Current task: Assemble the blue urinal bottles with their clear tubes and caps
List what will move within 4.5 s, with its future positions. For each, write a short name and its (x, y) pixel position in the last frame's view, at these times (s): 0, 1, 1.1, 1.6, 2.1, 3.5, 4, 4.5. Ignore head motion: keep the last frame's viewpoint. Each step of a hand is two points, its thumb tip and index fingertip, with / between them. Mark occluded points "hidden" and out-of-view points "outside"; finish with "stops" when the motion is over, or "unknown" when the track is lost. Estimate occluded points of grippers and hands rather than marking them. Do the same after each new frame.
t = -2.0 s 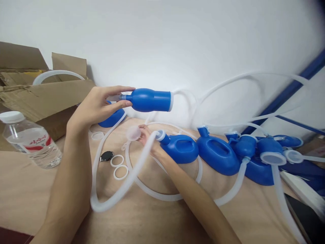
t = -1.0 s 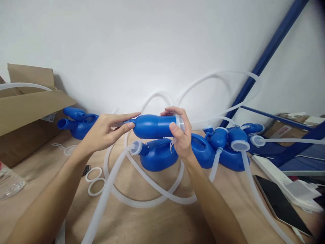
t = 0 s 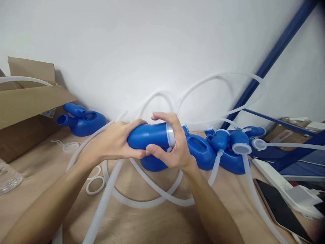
blue funnel cup: (149, 136) (132, 111) (133, 112) (137, 115) (134, 116) (165, 139) (180, 127) (229, 98)
translucent cap with tether: (171, 136) (151, 97) (153, 98) (158, 101) (157, 105) (179, 147) (195, 139) (242, 106)
blue urinal bottle: (155, 163) (155, 163) (155, 163) (155, 163) (155, 163) (158, 158) (160, 155) (185, 113)
clear tube with connector cap: (101, 210) (103, 210) (103, 211) (102, 213) (101, 212) (104, 211) (70, 212) (9, 99)
left hand: (149, 149)/(148, 128) (138, 126)/(131, 113) (141, 128)/(131, 114) (146, 132)/(135, 113) (144, 132)/(131, 108) (160, 146)/(162, 126) (147, 125)/(149, 109) (88, 105)/(100, 115)
right hand: (147, 145)/(152, 115) (161, 123)/(161, 122) (162, 123)/(162, 122) (157, 126)/(164, 122) (156, 122)/(155, 124) (168, 139)/(160, 134) (178, 136)/(187, 130) (203, 112)/(206, 112)

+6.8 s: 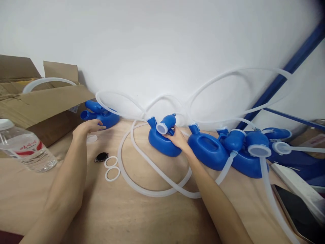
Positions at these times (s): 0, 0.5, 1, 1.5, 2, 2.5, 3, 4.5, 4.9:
blue funnel cup: (168, 123) (169, 123) (171, 122) (174, 122) stops
blue urinal bottle: (165, 142) (166, 141) (167, 140) (182, 141) stops
clear tube with connector cap: (98, 96) (99, 98) (109, 93) (104, 109) stops
blue urinal bottle: (105, 119) (104, 120) (91, 126) (141, 141) (158, 156) (159, 159) (162, 161) (167, 165) (167, 165)
blue funnel cup: (94, 106) (94, 106) (95, 105) (146, 117) (154, 129) (155, 132) (159, 133) (169, 138) (168, 138)
white plastic ring: (111, 161) (111, 161) (111, 161) (111, 161) (111, 161) (111, 161) (110, 162) (139, 137) (140, 137)
right hand: (162, 133)/(168, 126) (164, 133)/(169, 127) (166, 130)/(172, 126) (167, 131)/(168, 134) (147, 140)/(153, 131) (149, 144)/(160, 121) (157, 146)/(161, 123) (164, 151)/(164, 127) (165, 151)/(164, 128)

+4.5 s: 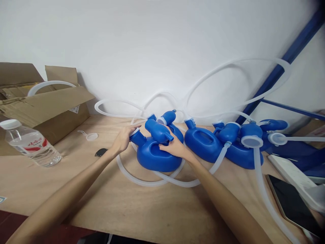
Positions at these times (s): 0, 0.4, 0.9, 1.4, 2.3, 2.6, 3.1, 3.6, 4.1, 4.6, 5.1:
blue urinal bottle: (158, 156) (158, 156) (159, 156) (159, 156) (160, 155) (160, 155) (160, 155) (160, 155) (159, 155) (162, 159) (217, 143)
blue funnel cup: (158, 131) (157, 131) (156, 131) (157, 131) (162, 120) (166, 119) (168, 123) (174, 123) (149, 129) (161, 136) (203, 117)
white plastic ring: (135, 132) (135, 132) (135, 134) (136, 133) (132, 134) (132, 134) hidden hidden hidden hidden (174, 117)
white plastic ring: hidden hidden hidden hidden (154, 109) (150, 110) (147, 117) (151, 118) (139, 129) (159, 143) (197, 131)
left hand: (133, 127)/(141, 126) (136, 131)/(141, 129) (137, 132)/(145, 132) (137, 132)/(141, 133) (132, 121)/(139, 127) (133, 107)/(135, 105) (133, 96)/(160, 97) (157, 118)/(167, 92) (156, 140)/(149, 125) (166, 156)/(167, 128) (139, 143)/(135, 139)
right hand: (159, 145)/(158, 123) (159, 145)/(158, 124) (159, 146)/(158, 121) (152, 149)/(158, 120) (163, 125)/(166, 112) (179, 122)/(166, 114) (180, 124)/(171, 111) (186, 118)/(173, 111) (162, 143)/(162, 139) (167, 150)/(170, 146) (213, 130)/(217, 131)

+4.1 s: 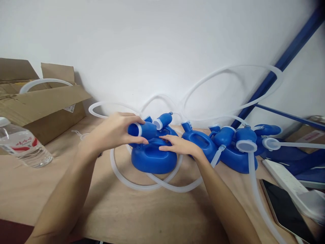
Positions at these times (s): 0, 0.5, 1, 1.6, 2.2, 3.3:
blue funnel cup: (165, 120) (165, 120) (165, 120) (165, 120) (164, 121) (140, 117)
translucent cap with tether: (157, 124) (157, 124) (157, 124) (157, 124) (159, 127) (131, 118)
blue urinal bottle: (170, 132) (170, 132) (170, 132) (170, 132) (167, 139) (140, 134)
clear tube with connector cap: (91, 108) (91, 108) (91, 108) (91, 108) (98, 111) (94, 103)
blue urinal bottle: (154, 157) (157, 161) (212, 147) (236, 154) (240, 157) (240, 159)
blue funnel cup: (145, 131) (156, 138) (198, 120) (224, 123) (222, 127) (218, 130)
white plastic ring: hidden hidden (169, 119) (189, 122) (190, 125) (189, 128)
white plastic ring: (135, 130) (154, 145) (195, 134) (221, 134) (220, 138) (215, 142)
clear tube with connector cap: (136, 187) (136, 187) (136, 187) (136, 187) (136, 187) (120, 178)
clear tube with connector cap: (177, 189) (177, 189) (177, 189) (160, 167) (162, 173) (162, 173)
left hand: (150, 142)/(145, 127) (160, 159)/(163, 130) (135, 145)/(131, 141) (113, 134)/(109, 130) (170, 141)/(170, 131) (182, 161)/(176, 152)
right hand: (158, 145)/(158, 141) (162, 153)/(166, 148) (209, 133)/(212, 134) (233, 138)/(236, 137) (236, 141)/(236, 138) (235, 143)/(233, 140)

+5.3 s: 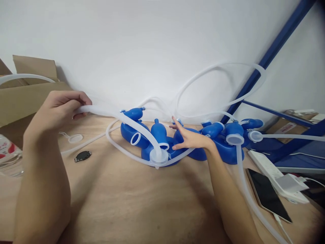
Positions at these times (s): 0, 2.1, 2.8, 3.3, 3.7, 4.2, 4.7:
clear tube with connector cap: (94, 109) (21, 144) (51, 152) (49, 151) (45, 155) (42, 162) (48, 161)
left hand: (76, 103)/(85, 110) (136, 149)/(136, 134) (151, 147)/(149, 117) (149, 140)/(154, 132) (149, 141)/(151, 138) (151, 140)/(150, 140) (150, 141)/(149, 141)

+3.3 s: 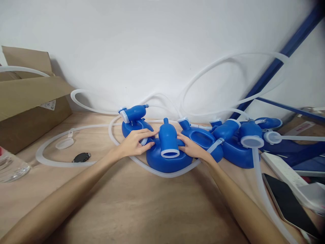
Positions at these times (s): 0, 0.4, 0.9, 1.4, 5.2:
clear tube with connector cap: (40, 156) (35, 162) (32, 170) (40, 167) hidden
left hand: (154, 143)/(159, 133) (153, 143)/(155, 140) (156, 142)/(154, 142) (155, 143)/(153, 143) unknown
right hand: (172, 145)/(165, 138) (171, 144)/(165, 140) (171, 144)/(165, 139) (171, 145)/(166, 139) (177, 156)/(169, 141)

